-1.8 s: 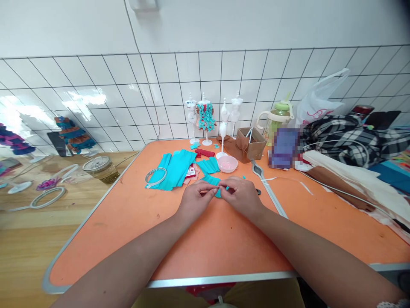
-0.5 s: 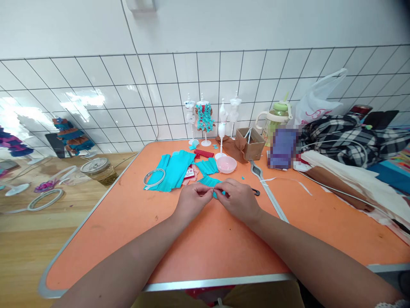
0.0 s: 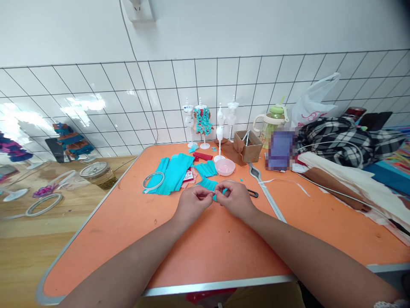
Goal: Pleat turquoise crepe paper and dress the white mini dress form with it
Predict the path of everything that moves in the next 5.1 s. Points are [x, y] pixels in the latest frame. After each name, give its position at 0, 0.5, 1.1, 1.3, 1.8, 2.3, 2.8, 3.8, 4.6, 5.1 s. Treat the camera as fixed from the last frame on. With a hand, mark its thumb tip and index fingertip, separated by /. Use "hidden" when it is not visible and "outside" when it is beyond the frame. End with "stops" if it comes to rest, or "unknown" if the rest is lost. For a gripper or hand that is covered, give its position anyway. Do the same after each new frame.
turquoise crepe paper strip: [211, 187] [211, 187] [207, 195] [211, 196] [210, 201] [211, 200] [211, 200] [211, 200] [213, 192] [213, 193]
left hand: [211, 195]/[214, 198] [216, 200]/[222, 202] [207, 196]/[205, 187] [209, 200]/[207, 185] [207, 194]/[211, 186] [208, 189]/[212, 189] [212, 193]/[215, 191] [214, 192]/[215, 187] [216, 204]/[216, 206] [216, 204]/[216, 206]
right hand: [218, 194]/[217, 195] [244, 158]/[246, 158] [233, 207]/[225, 206] [232, 211]/[225, 211] [248, 144]/[245, 145] [256, 142]/[255, 134] [217, 189]/[212, 188] [221, 186]/[220, 189] [224, 198]/[221, 201] [222, 201]/[221, 203]

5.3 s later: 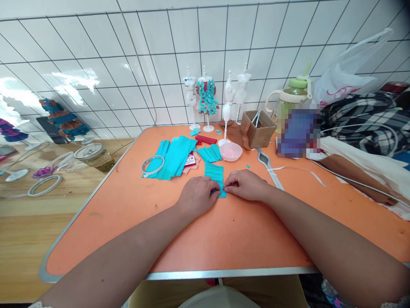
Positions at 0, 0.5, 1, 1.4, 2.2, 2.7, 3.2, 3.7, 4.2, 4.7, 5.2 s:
left hand: [219, 192]/[218, 193] [217, 192]/[217, 194] [218, 191]/[217, 193] [218, 192]/[217, 193] [222, 196]/[225, 195] [223, 194]/[222, 198] [222, 195]/[226, 195] [222, 195]/[226, 195] [222, 197]/[224, 193] [218, 198]/[216, 196] [212, 195]/[213, 198]
right hand: [226, 189]/[224, 191] [228, 191]/[227, 193] [230, 193]/[229, 193] [230, 194]/[230, 191] [231, 193]/[227, 192] [247, 210]/[228, 198] [246, 211]/[229, 199] [240, 193]/[234, 193] [232, 193]/[228, 196] [233, 191]/[230, 195] [233, 195]/[229, 199]

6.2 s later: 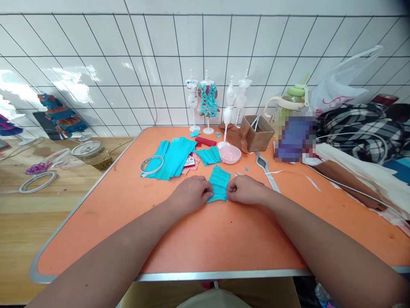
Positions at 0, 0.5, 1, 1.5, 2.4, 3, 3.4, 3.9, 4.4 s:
turquoise crepe paper strip: [218, 184] [219, 182] [218, 182] [216, 182] [215, 179] [211, 179] [209, 178] [212, 185] [218, 171]
left hand: [212, 193]/[210, 195] [216, 185]/[213, 184] [218, 198]/[220, 197] [211, 194]/[215, 199] [202, 191]/[211, 195] [218, 188]/[216, 170] [213, 177]/[211, 174] [206, 169]/[204, 163] [205, 170]/[201, 152]
right hand: [233, 196]/[232, 199] [228, 198]/[231, 197] [229, 199]/[231, 197] [230, 194]/[234, 196] [227, 186]/[221, 185] [223, 183]/[222, 184] [223, 182]/[215, 169] [221, 182]/[216, 178] [230, 167]/[226, 167]

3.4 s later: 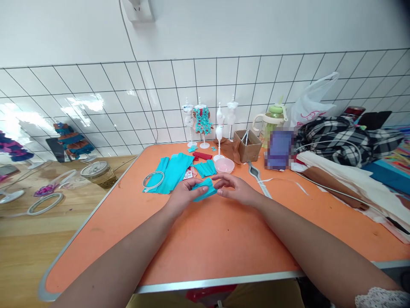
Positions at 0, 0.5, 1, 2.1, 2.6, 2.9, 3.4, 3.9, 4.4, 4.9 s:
turquoise crepe paper strip: [206, 189] [209, 196] [213, 183] [211, 218] [211, 215] [209, 206] [207, 201] stops
left hand: [209, 188]/[207, 185] [202, 181]/[201, 176] [202, 182]/[198, 166] [210, 202]/[205, 196] [212, 197]/[208, 192] [209, 192]/[206, 195] [208, 186]/[206, 192] [208, 185]/[208, 190] [207, 184]/[208, 189] [211, 190]/[212, 191]
right hand: [218, 192]/[211, 180] [216, 192]/[213, 189] [224, 178]/[221, 178] [211, 195]/[216, 197] [217, 191]/[217, 191] [217, 189]/[219, 191] [216, 184]/[219, 187] [215, 185]/[214, 181] [214, 190]/[212, 181] [214, 187]/[215, 188]

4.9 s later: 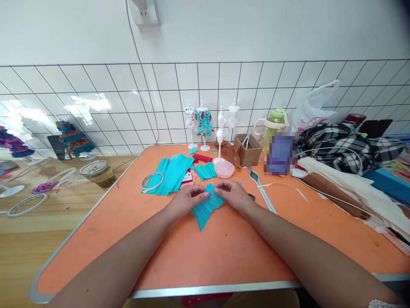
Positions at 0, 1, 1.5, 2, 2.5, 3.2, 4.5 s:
turquoise crepe paper strip: [207, 205] [207, 194] [207, 195] [212, 209] [209, 212] [207, 212] [204, 197]
left hand: [210, 193]/[211, 195] [205, 188]/[205, 189] [204, 184]/[205, 186] [211, 199]/[212, 199] [209, 200]/[209, 202] [212, 200]/[211, 200] [201, 185]/[201, 178]
right hand: [213, 191]/[214, 192] [217, 188]/[216, 184] [217, 190]/[216, 186] [214, 199]/[215, 196] [212, 200]/[213, 200] [214, 197]/[212, 196] [215, 194]/[217, 195]

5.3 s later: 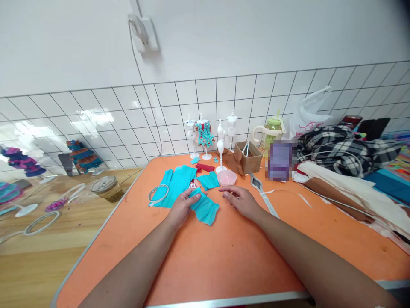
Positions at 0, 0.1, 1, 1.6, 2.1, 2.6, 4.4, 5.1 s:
turquoise crepe paper strip: [204, 208] [201, 208] [196, 220] [176, 215] [197, 187] [199, 175] [209, 177] [210, 178]
white mini dress form: [220, 145] [220, 145] [218, 139] [200, 183] [203, 186] hidden [203, 182] [203, 181]
left hand: [201, 194]/[202, 191] [199, 199]/[200, 195] [193, 207]/[195, 202] [157, 195]/[160, 193] [180, 172]/[175, 170] [189, 167]/[187, 168] [195, 166]/[190, 166] [196, 173]/[199, 171]
right hand: [224, 193]/[219, 191] [224, 195]/[220, 193] [213, 141]/[218, 137] [193, 191]/[199, 174] [205, 196]/[209, 169] unknown

